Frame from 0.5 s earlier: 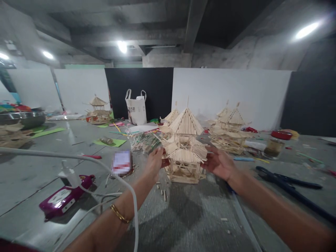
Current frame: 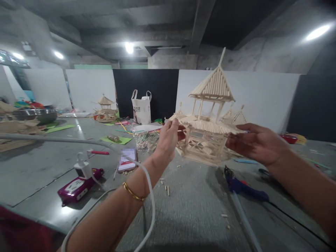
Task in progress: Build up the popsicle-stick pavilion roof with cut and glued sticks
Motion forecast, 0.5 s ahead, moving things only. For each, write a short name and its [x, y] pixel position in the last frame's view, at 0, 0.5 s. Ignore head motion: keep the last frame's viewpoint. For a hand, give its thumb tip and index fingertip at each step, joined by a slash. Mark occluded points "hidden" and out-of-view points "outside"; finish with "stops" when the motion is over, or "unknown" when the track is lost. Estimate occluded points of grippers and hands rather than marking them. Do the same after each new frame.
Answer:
two-tier wooden stick pavilion: [209, 120] [206, 132]
left hand: [176, 120]/[182, 124] [182, 130]/[186, 132]

